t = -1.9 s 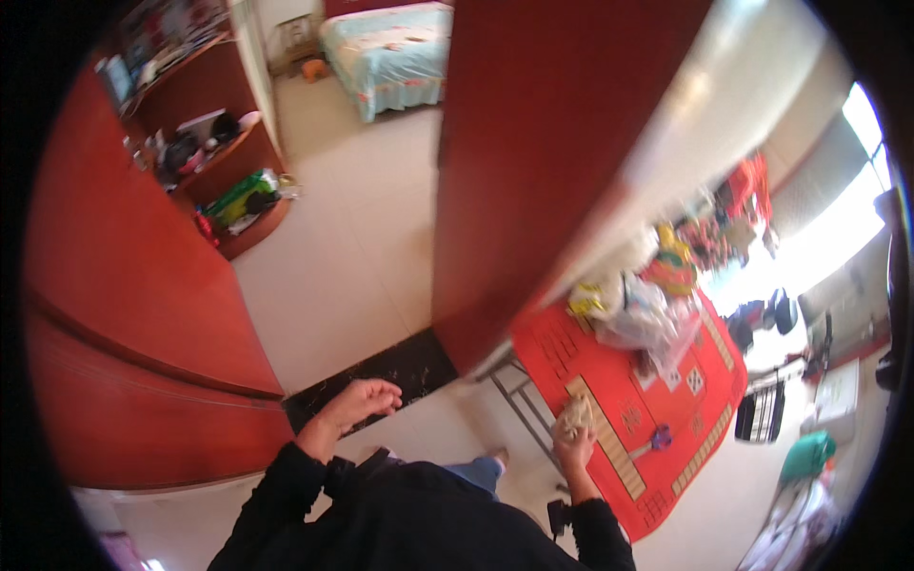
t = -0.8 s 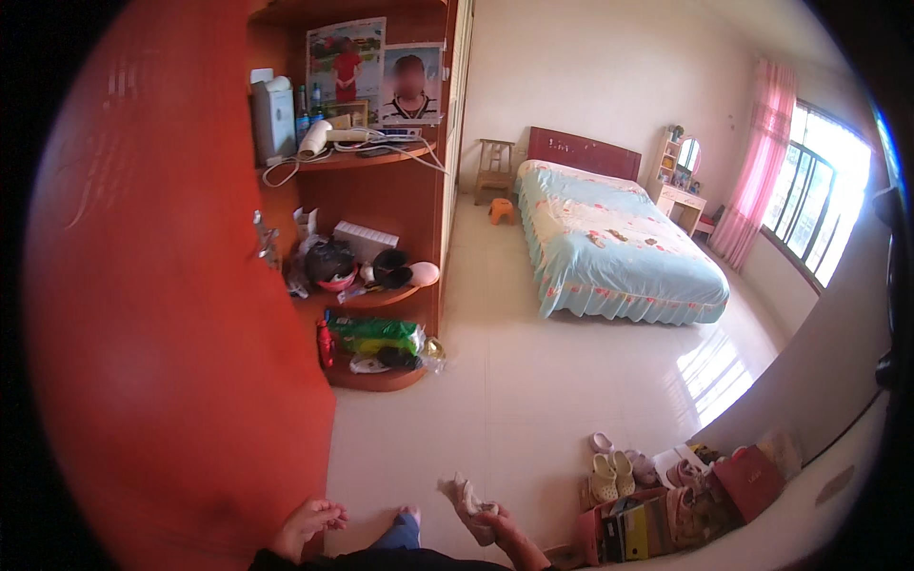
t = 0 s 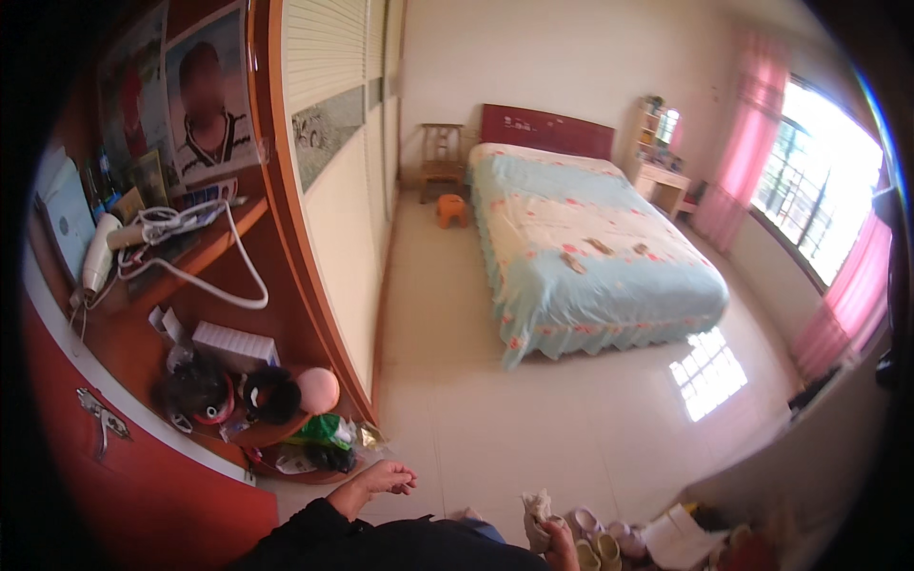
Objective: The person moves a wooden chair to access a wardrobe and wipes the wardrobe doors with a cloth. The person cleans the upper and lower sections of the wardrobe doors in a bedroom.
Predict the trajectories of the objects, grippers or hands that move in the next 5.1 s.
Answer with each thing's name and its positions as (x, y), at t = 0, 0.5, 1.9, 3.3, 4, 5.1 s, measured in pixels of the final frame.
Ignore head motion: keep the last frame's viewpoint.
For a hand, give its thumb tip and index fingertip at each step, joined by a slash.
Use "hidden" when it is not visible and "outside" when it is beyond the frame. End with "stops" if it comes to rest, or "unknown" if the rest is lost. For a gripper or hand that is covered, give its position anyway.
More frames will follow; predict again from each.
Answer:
light grey cleaning cloth: (538, 520) (510, 355) (433, 184) (392, 159) (402, 143) (406, 151)
left hand: (411, 477)/(415, 479) (404, 355)/(408, 357) (433, 180)/(436, 185) (394, 156)/(391, 163) (406, 140)/(402, 147) (409, 147)/(406, 155)
right hand: (544, 524)/(541, 516) (521, 356)/(520, 353) (473, 223)/(474, 227) (460, 173)/(463, 180) (476, 173)/(480, 176) (459, 160)/(461, 162)

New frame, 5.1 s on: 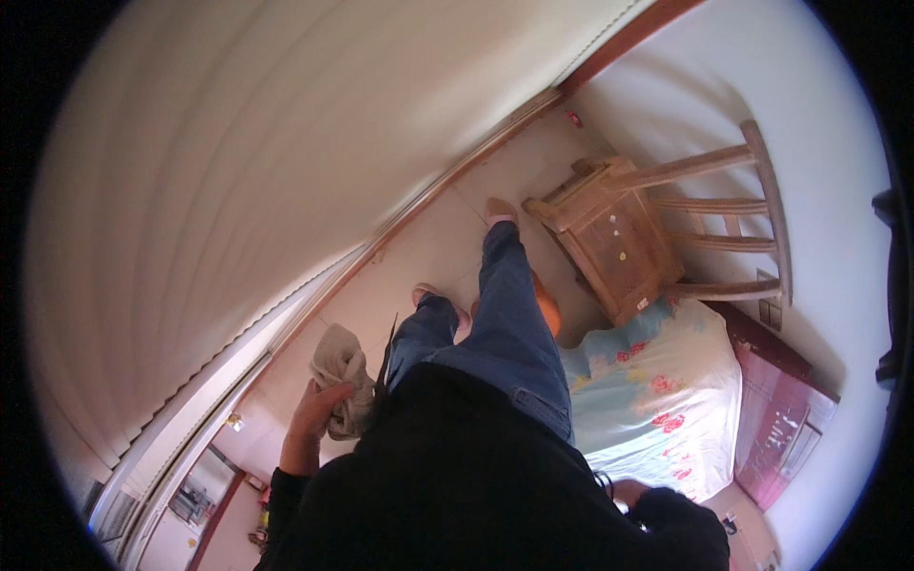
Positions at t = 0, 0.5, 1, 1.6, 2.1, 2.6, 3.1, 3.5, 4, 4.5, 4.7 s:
light grey cleaning cloth: (343, 374) (403, 301) (432, 284) (426, 267) (482, 124) (227, 310) outside outside (112, 376) hidden hidden
left hand: (350, 389)/(348, 363) (411, 306)/(410, 290) (448, 293)/(434, 272) (438, 269)/(423, 245) (417, 258)/(409, 239) (414, 245)/(414, 237) (412, 245)/(412, 240) (428, 241)/(425, 233) (419, 238)/(419, 236) (420, 238)/(418, 235) (425, 232)/(423, 230)
right hand: (563, 412)/(563, 412) (534, 299)/(533, 300) (601, 300)/(603, 302) (464, 277)/(433, 264) (505, 144)/(520, 114) (245, 300)/(228, 320) outside unknown

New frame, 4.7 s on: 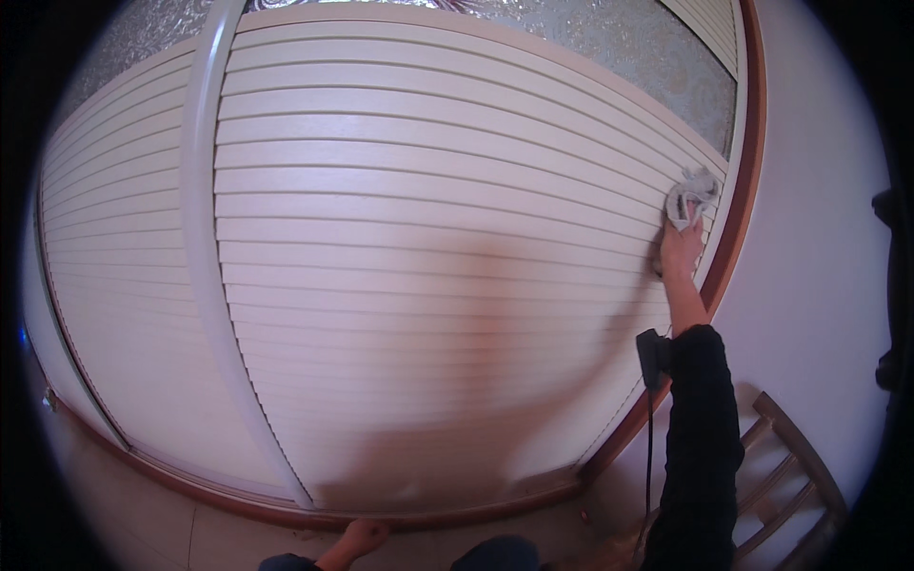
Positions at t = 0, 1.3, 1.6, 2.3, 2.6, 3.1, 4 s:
light grey cleaning cloth: (688, 203) (712, 220) (688, 256) (376, 316) (469, 189) (669, 235) (644, 264)
left hand: (388, 534)/(385, 534) (380, 564)/(380, 553) (389, 566)/(390, 555) (381, 561)/(381, 550) (375, 565)/(377, 552) (385, 563)/(385, 552) (394, 564)/(397, 551)
right hand: (669, 216)/(688, 199) (690, 221)/(709, 207) (667, 257)/(689, 248) (373, 342)/(346, 321) (505, 231)/(493, 195) (697, 223)/(690, 220) (625, 259)/(650, 257)

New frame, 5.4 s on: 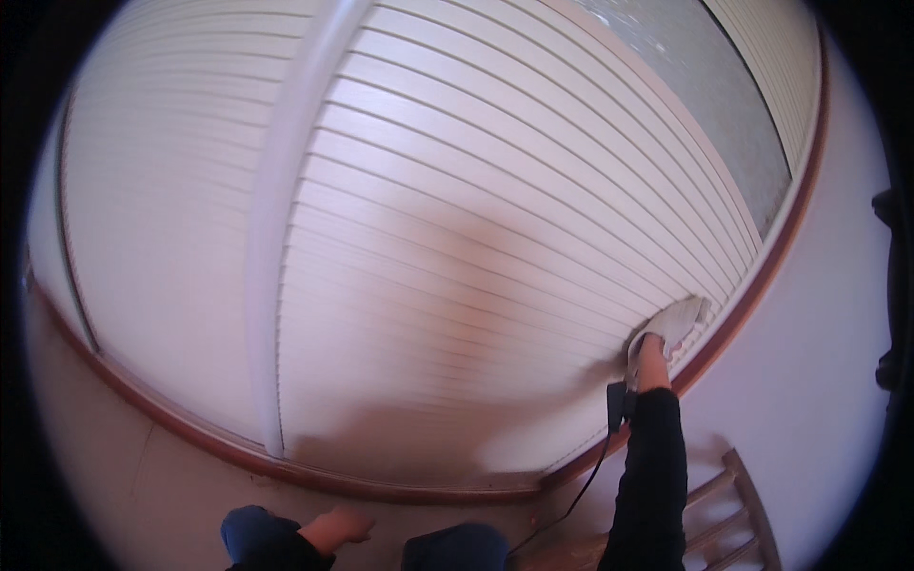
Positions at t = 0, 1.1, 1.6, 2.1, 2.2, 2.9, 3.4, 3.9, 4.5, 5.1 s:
light grey cleaning cloth: (664, 328) (509, 290) (648, 342) (571, 249) (490, 205) (602, 240) (671, 297) (608, 190) (685, 326) (493, 352)
left hand: (366, 535)/(366, 528) (343, 536)/(346, 524) (352, 535)/(354, 522) (373, 539)/(375, 529) (373, 537)/(375, 527) (358, 425)/(377, 397) (304, 264)/(345, 204) (427, 175)/(479, 108) (446, 207)/(495, 134) (436, 237)/(464, 172)
right hand: (672, 319)/(682, 309) (459, 278)/(450, 238) (659, 314)/(682, 305) (546, 196)/(585, 165) (460, 169)/(487, 121) (580, 214)/(601, 172) (677, 270)/(701, 245) (575, 143)/(600, 105) (707, 301)/(723, 293) (462, 333)/(486, 298)

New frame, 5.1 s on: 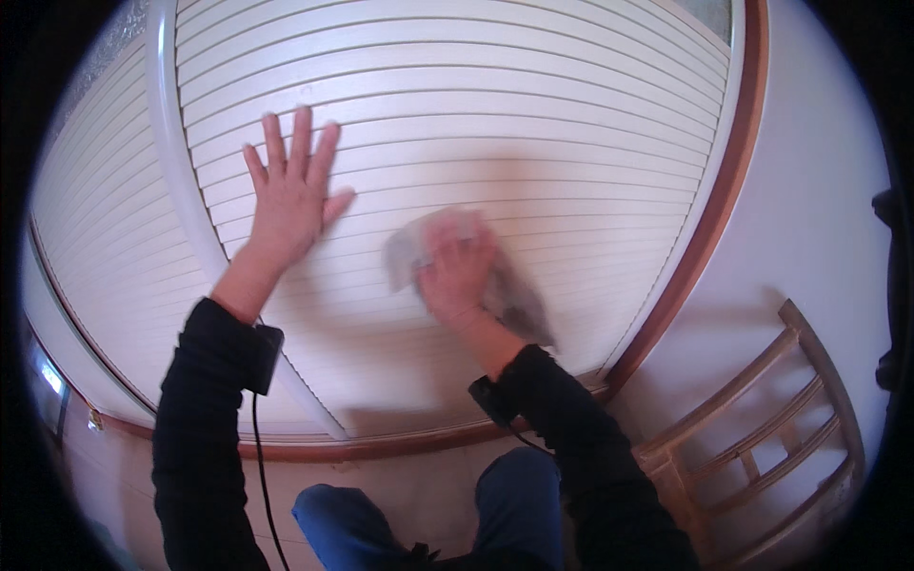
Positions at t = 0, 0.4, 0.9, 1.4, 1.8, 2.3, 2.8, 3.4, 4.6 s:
light grey cleaning cloth: (460, 268) (526, 231) (673, 192) (490, 146) (699, 151) (679, 213) (715, 111) (602, 312) (602, 209)
left hand: (349, 191)/(335, 124) (319, 269)/(315, 205) (322, 267)/(307, 206) (317, 265)/(303, 204) (317, 260)/(300, 200) (311, 264)/(300, 203) (318, 261)/(304, 198) (334, 256)/(319, 192) (383, 349)/(354, 317)
right hand: (424, 261)/(428, 221) (538, 200)/(530, 166) (669, 176)/(689, 160) (436, 119)/(411, 85) (697, 153)/(720, 126) (707, 188)/(712, 186) (708, 92)/(732, 85) (617, 287)/(621, 289) (592, 189)/(620, 168)

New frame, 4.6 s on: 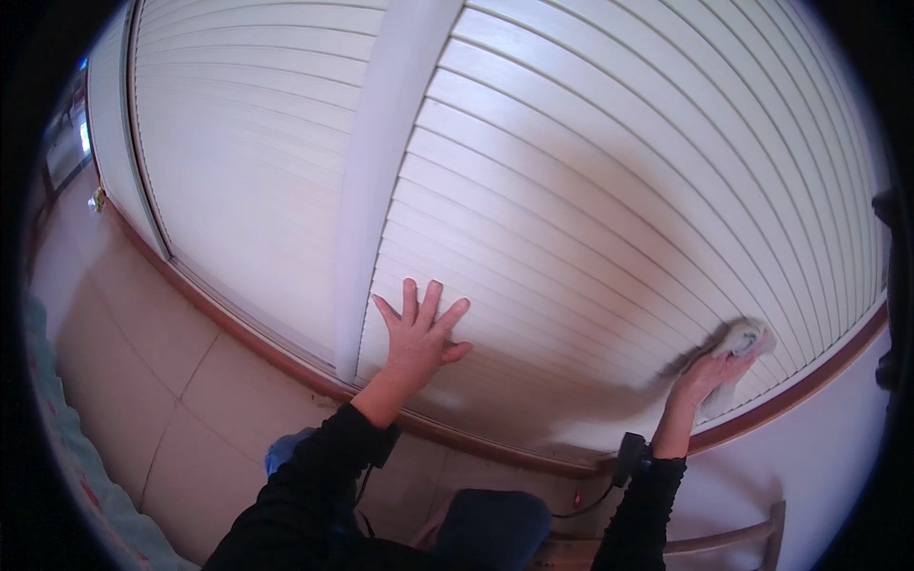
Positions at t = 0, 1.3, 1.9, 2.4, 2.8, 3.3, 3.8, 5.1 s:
light grey cleaning cloth: (731, 357) (708, 319) (458, 324) (524, 375) (447, 333) (582, 414) (584, 300) (392, 297)
left hand: (464, 345)/(465, 302) (431, 336)/(443, 298) (377, 318)/(379, 297) (392, 322)/(392, 298) (382, 317)/(381, 292) (383, 323)/(383, 295) (401, 329)/(398, 301) (399, 318)/(390, 296)
right hand: (739, 338)/(761, 333) (701, 284)/(743, 265) (425, 321)/(394, 296) (505, 380)/(495, 356) (418, 354)/(407, 320) (599, 414)/(606, 383) (581, 265)/(621, 225) (407, 296)/(393, 258)

